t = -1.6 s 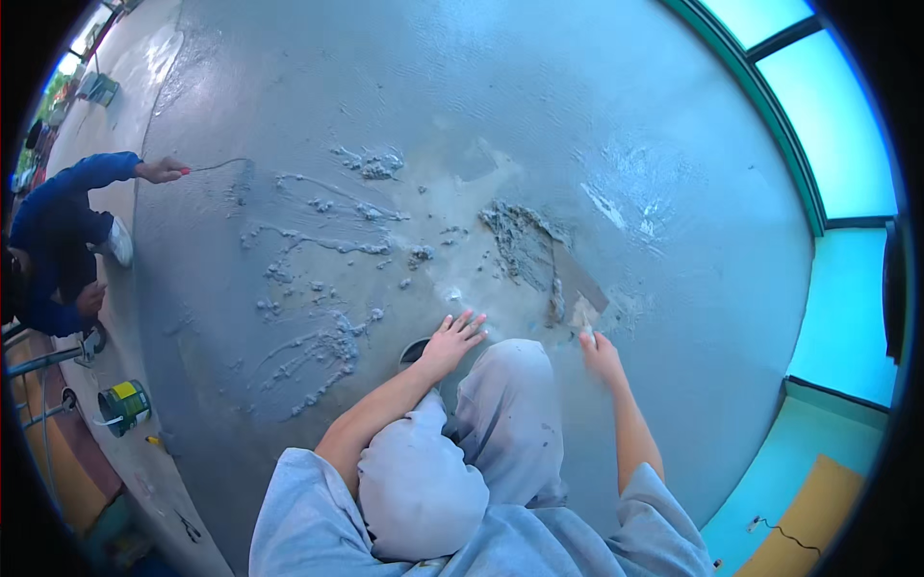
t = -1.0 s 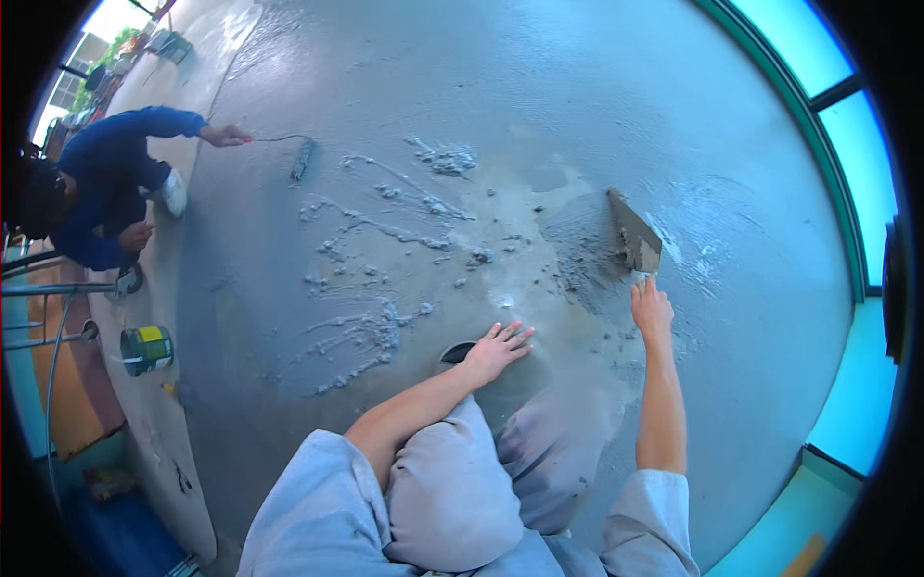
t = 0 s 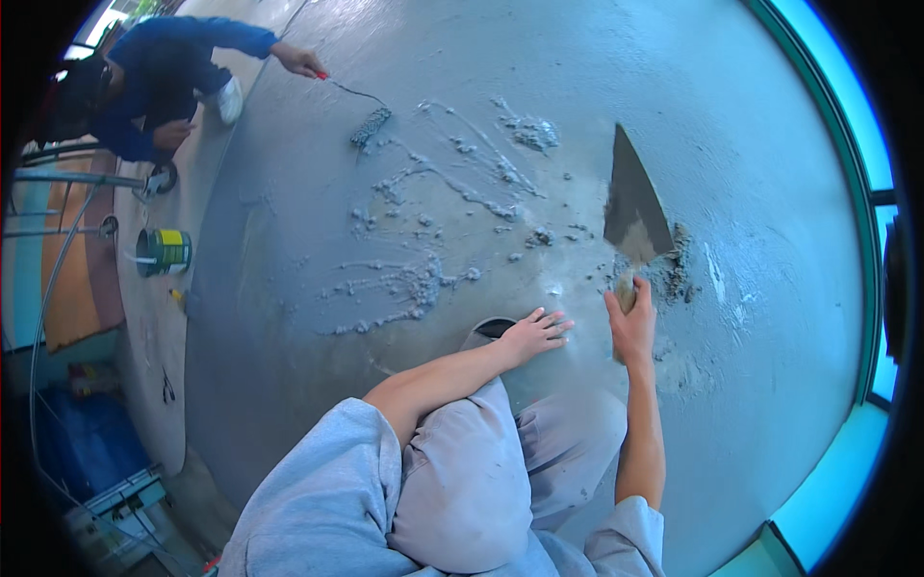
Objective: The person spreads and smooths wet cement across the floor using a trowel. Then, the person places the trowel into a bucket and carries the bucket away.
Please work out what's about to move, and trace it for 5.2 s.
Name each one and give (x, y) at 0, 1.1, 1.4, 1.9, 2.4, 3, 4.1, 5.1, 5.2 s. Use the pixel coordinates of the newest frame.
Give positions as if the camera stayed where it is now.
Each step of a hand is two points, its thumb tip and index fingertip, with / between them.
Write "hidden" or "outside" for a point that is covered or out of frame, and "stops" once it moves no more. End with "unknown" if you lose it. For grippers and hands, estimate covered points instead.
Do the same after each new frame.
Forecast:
pointed metal trowel with wooden handle: (635, 224) (366, 313) (400, 186) (450, 195) (458, 121) (587, 269) (607, 263) (638, 365) (643, 379)
left hand: (539, 346)/(564, 340) (494, 404)/(502, 399) (481, 401)/(490, 398) (485, 406)/(494, 403) (487, 400)/(492, 401) (473, 395)/(480, 396) (477, 400)/(480, 400) (502, 361)/(501, 356) (511, 350)/(513, 346)
right hand: (608, 294)/(628, 281) (387, 320)/(398, 329) (416, 199)/(422, 212) (461, 221)/(465, 233) (464, 128)/(458, 144) (594, 291)/(584, 294) (612, 288)/(607, 295) (616, 397)/(618, 397) (615, 404)/(618, 404)

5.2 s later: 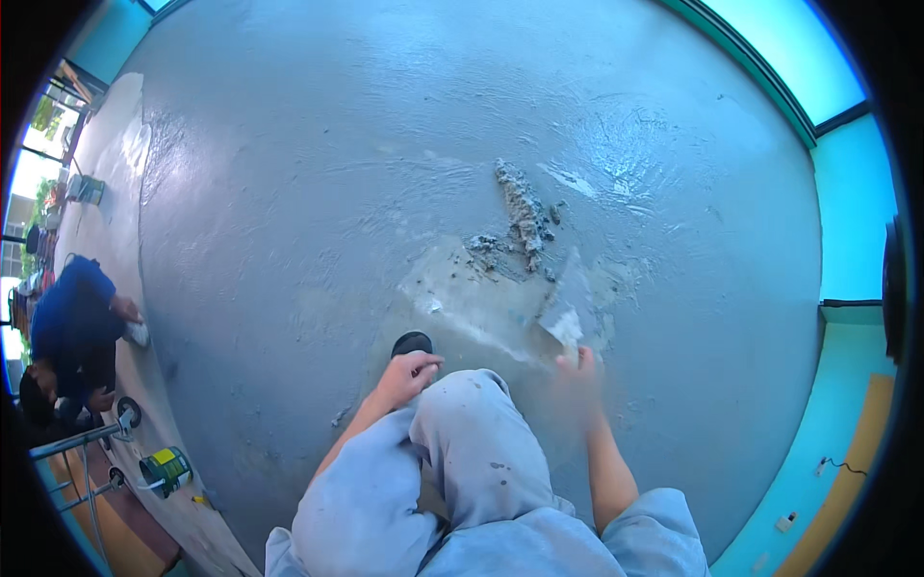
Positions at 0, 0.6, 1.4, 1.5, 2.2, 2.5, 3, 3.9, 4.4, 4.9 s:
pointed metal trowel with wooden handle: (569, 314) (497, 219) (589, 313) (575, 317) (482, 261) (535, 264) (520, 255) (545, 237) (533, 272) (437, 296)
left hand: (436, 374)/(438, 370) (439, 350)/(442, 345) (449, 346)/(451, 342) (442, 349)/(444, 345) stops
right hand: (560, 352)/(565, 349) (519, 270)/(527, 250) (571, 369)/(583, 347) (560, 364)/(576, 347) (498, 297)/(509, 291) (537, 307)/(550, 299) (537, 294)/(549, 288) (523, 297)/(536, 289) (500, 315)/(520, 310) (452, 345)/(467, 325)

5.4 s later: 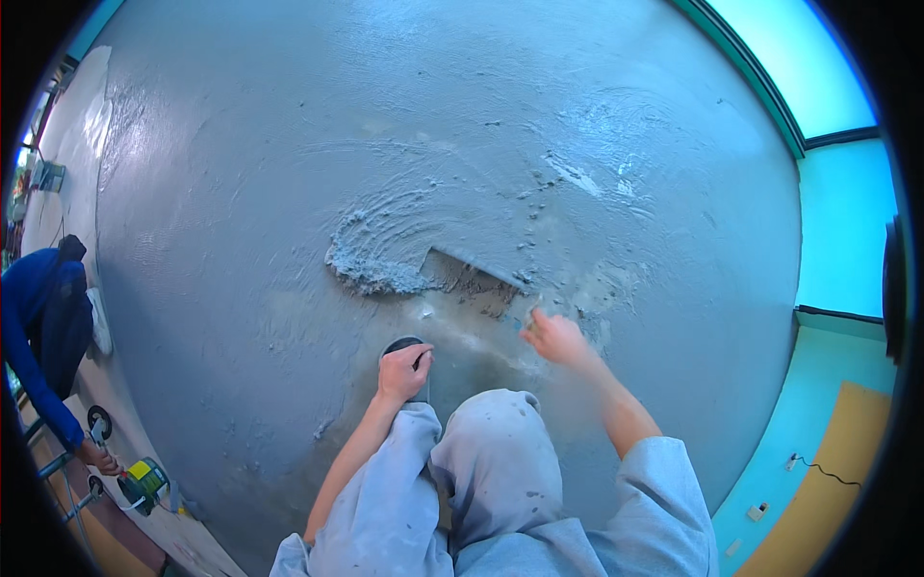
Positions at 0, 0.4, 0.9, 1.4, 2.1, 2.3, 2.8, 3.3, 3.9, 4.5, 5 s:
pointed metal trowel with wooden handle: (491, 284) (616, 204) (621, 208) (561, 251) (478, 256) (522, 208) (461, 235) (604, 191) (609, 215) (571, 224) (540, 277)
right hand: (523, 335)/(535, 318) (592, 255)/(606, 253) (580, 259)/(592, 261) (561, 314)/(574, 304) (512, 307)/(523, 288) (521, 268)/(536, 254) (473, 286)/(487, 269) (589, 244)/(604, 234) (595, 263)/(608, 260) (567, 279)/(581, 267) (580, 315)/(585, 298)

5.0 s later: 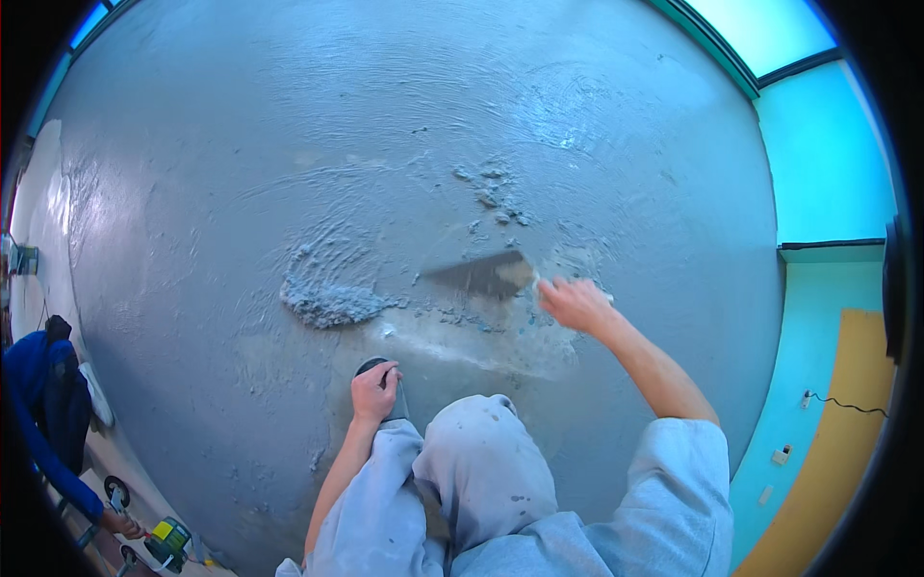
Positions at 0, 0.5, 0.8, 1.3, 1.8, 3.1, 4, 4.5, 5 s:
pointed metal trowel with wooden handle: (498, 274) (591, 182) (590, 262) (633, 230) (443, 157) (528, 223) (232, 289) (412, 198) (513, 329)
right hand: (546, 304)/(548, 286) (592, 203)/(600, 205) (602, 288)/(604, 293) (637, 239)/(638, 257) (463, 173)/(483, 177) (531, 242)/(543, 251) (264, 288)/(260, 275) (436, 218)/(449, 210) (514, 342)/(522, 346)

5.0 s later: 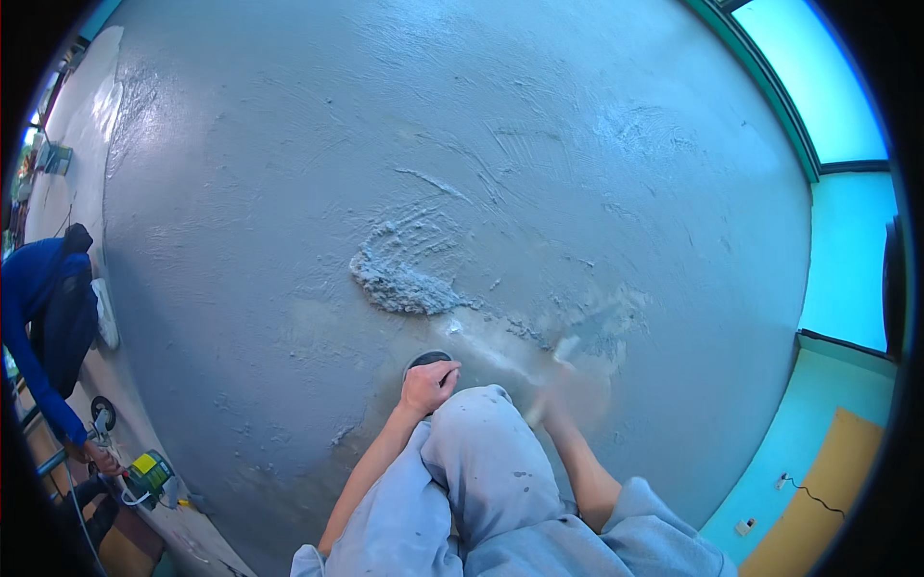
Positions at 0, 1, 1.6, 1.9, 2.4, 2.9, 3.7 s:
pointed metal trowel with wooden handle: (563, 351) (352, 205) (581, 270) (462, 313) (504, 315) (563, 398) (490, 298)
left hand: (460, 374)/(462, 367) (456, 375)/(458, 367) (458, 370)/(460, 363) (445, 384)/(447, 370) (293, 447)/(300, 424) (443, 421)/(479, 385) (543, 428)/(556, 414)
right hand: (563, 363)/(566, 368) (375, 227)/(387, 214) (579, 296)/(593, 294) (460, 347)/(464, 334) (486, 353)/(494, 344) (565, 425)/(552, 424) (498, 354)/(511, 353)

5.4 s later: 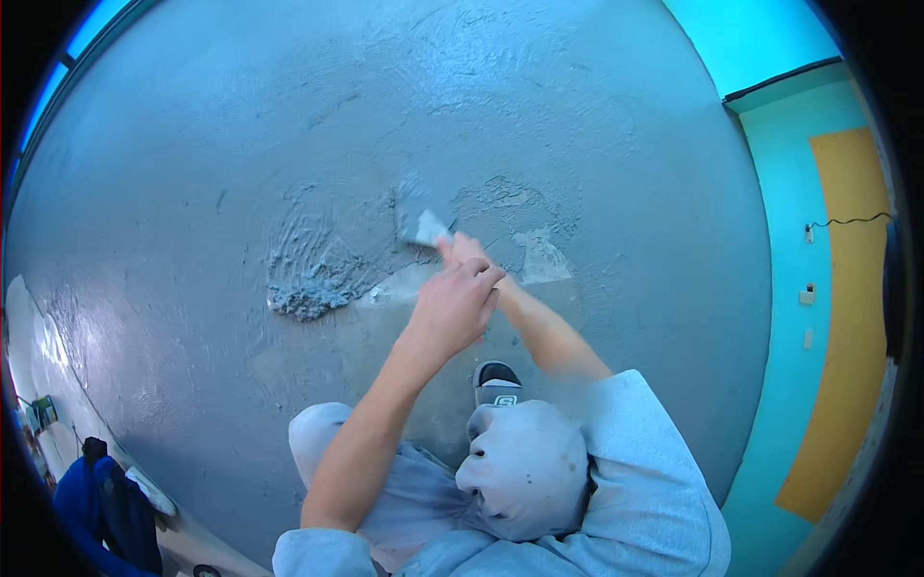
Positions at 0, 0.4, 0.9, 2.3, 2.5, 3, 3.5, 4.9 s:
pointed metal trowel with wooden handle: (423, 224) (534, 225) (588, 375) (572, 296) (474, 246) (302, 281) (370, 204) (530, 296)
left hand: (485, 296)/(492, 280) (527, 312)/(534, 297) (514, 315)/(523, 298) (504, 353)/(513, 338) (470, 349)/(478, 332) (411, 331)/(423, 303) (430, 320)/(441, 295) (474, 318)/(480, 298)
right hand: (444, 235)/(457, 242) (540, 246)/(554, 249) (591, 396)/(582, 405) (573, 305)/(559, 318) (470, 269)/(470, 279) (331, 279)/(354, 281) (370, 225)/(391, 217) (532, 323)/(540, 325)

